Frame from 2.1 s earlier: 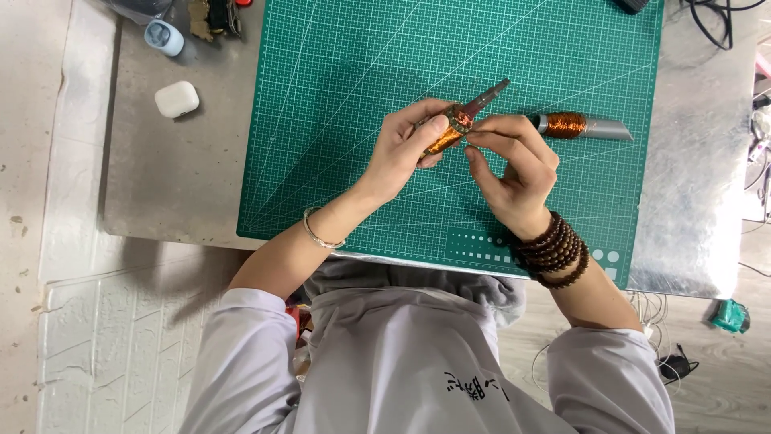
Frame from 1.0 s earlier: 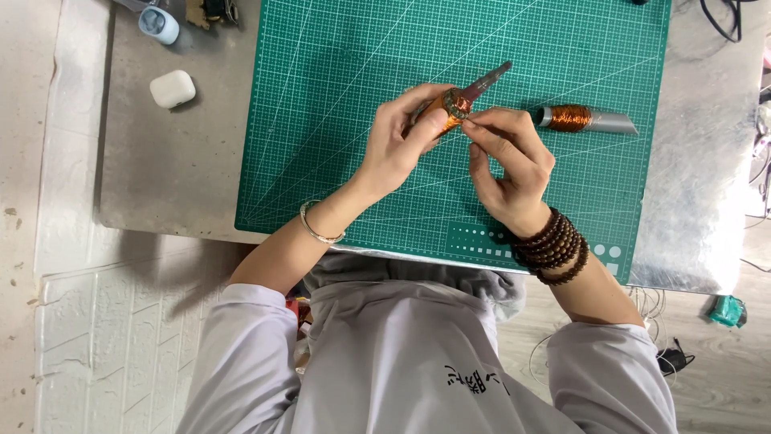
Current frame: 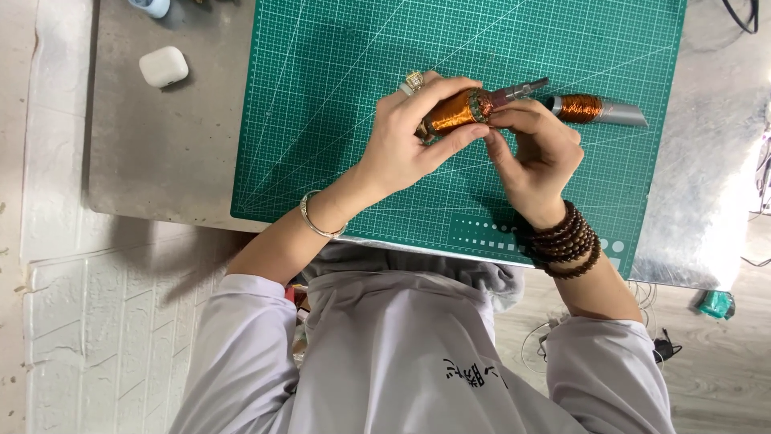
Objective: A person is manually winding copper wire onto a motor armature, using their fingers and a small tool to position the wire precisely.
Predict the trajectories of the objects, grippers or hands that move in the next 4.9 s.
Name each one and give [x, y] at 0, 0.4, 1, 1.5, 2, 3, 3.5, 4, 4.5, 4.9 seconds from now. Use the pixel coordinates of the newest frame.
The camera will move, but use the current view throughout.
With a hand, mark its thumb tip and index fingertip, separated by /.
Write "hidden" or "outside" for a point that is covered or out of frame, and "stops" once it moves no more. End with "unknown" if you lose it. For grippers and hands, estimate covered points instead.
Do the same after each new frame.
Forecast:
copper-wound motor armature: [475, 106] [480, 106] [486, 109] [486, 111] [487, 115] [480, 116] [480, 117] [482, 114] [480, 117] [486, 125]
left hand: [484, 133]/[476, 86] [474, 122]/[484, 91] [478, 121]/[495, 106] [475, 117]/[494, 107] [481, 147]/[491, 115] [483, 148]/[476, 107] [481, 139]/[474, 98] [476, 134]/[475, 100] [476, 133]/[474, 107] [481, 142]/[479, 115]
right hand: [483, 130]/[488, 119] [486, 127]/[494, 118] [487, 119]/[497, 101] [480, 126]/[500, 97] [481, 125]/[501, 102] [469, 125]/[487, 107] [487, 124]/[490, 101] [483, 136]/[491, 101] [479, 135]/[491, 104] [479, 147]/[487, 106]

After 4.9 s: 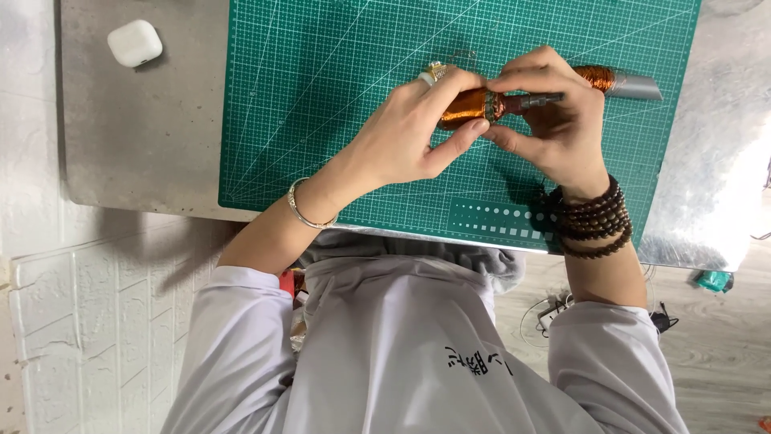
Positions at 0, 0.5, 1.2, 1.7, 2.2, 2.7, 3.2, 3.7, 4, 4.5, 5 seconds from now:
copper-wound motor armature: [490, 105] [491, 112] [472, 77] [476, 83] [478, 83] [472, 80] [465, 72] [466, 70] [471, 71] [479, 76] [479, 77]
left hand: [484, 125]/[482, 93] [483, 134]/[491, 94] [455, 75]/[467, 84] [461, 81]/[467, 90] [462, 82]/[474, 87] [454, 76]/[467, 89] [449, 74]/[464, 73] [448, 73]/[459, 78] [452, 77]/[466, 83] [465, 85]/[483, 85] [459, 80]/[488, 73]
right hand: [481, 128]/[491, 83] [481, 134]/[492, 89] [470, 115]/[491, 82] [477, 110]/[493, 103] [479, 106]/[490, 103] [492, 109]/[501, 102] [466, 122]/[483, 80] [456, 111]/[479, 88] [452, 115]/[481, 91] [454, 121]/[474, 93] [465, 118]/[468, 89]

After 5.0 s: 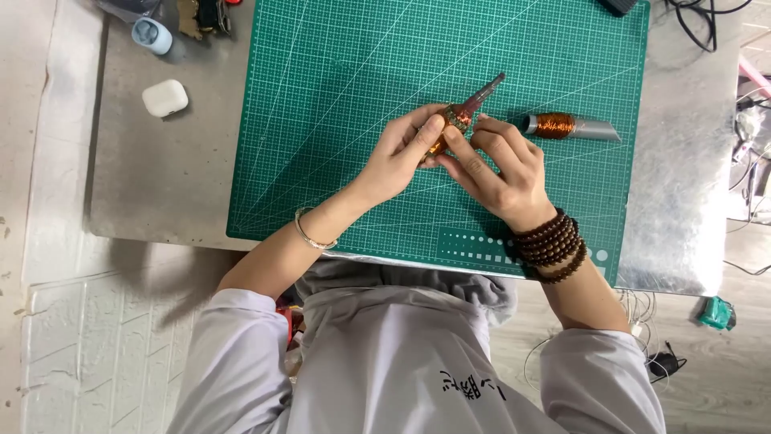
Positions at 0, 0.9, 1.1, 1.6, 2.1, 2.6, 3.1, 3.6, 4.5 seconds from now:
copper-wound motor armature: [457, 119] [453, 125] [450, 130] [454, 134] [463, 147] stops
left hand: [439, 122]/[464, 117] [454, 158]/[456, 115] [456, 156]/[454, 126] [456, 159]/[459, 131] [462, 165]/[464, 133] [458, 166]/[453, 129] stops
right hand: [445, 152]/[445, 128] [467, 158]/[445, 136] [463, 165]/[440, 144] [468, 172]/[441, 151] [520, 155]/[515, 116] [450, 164]/[460, 128] [455, 160]/[463, 133] [455, 160]/[462, 132] [464, 158]/[459, 128]

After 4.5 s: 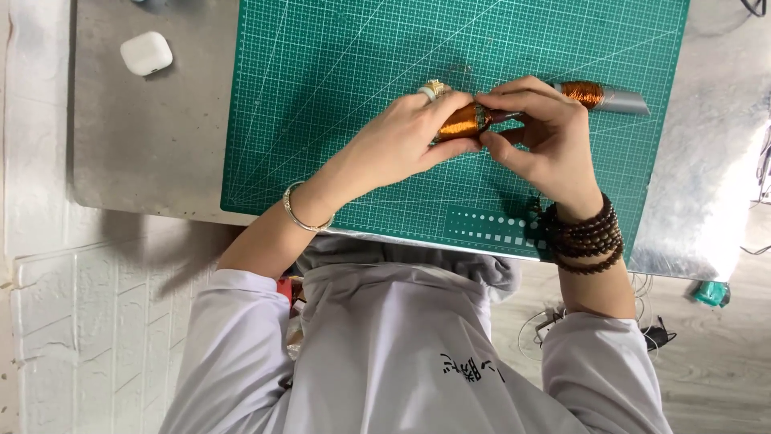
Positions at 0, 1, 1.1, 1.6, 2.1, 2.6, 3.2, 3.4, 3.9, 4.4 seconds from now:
left hand: [476, 148]/[472, 106] [482, 149]/[474, 122] [480, 143]/[476, 121] [474, 144]/[475, 119] [481, 142]/[474, 128] [477, 132]/[477, 134] [474, 122]/[485, 133] [474, 119]/[474, 138] [473, 121]/[469, 139] [472, 131]/[477, 138]
right hand: [483, 134]/[479, 99] [478, 140]/[480, 104] [476, 141]/[480, 106] [477, 141]/[481, 106] [477, 141]/[482, 105] [478, 142]/[486, 87] [480, 133]/[527, 56] [480, 134]/[522, 63] [482, 135]/[521, 59] [477, 140]/[517, 57]

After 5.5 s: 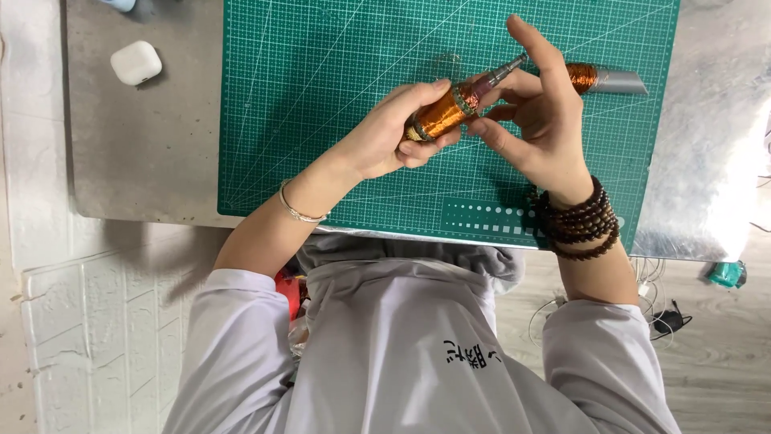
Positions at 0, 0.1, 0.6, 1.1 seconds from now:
left hand: [448, 82]/[468, 126] [449, 85]/[480, 116] [451, 90]/[473, 105] [461, 107]/[484, 71]
right hand: [472, 121]/[518, 25] [469, 120]/[520, 18] [465, 116]/[481, 50] [466, 108]/[484, 77]

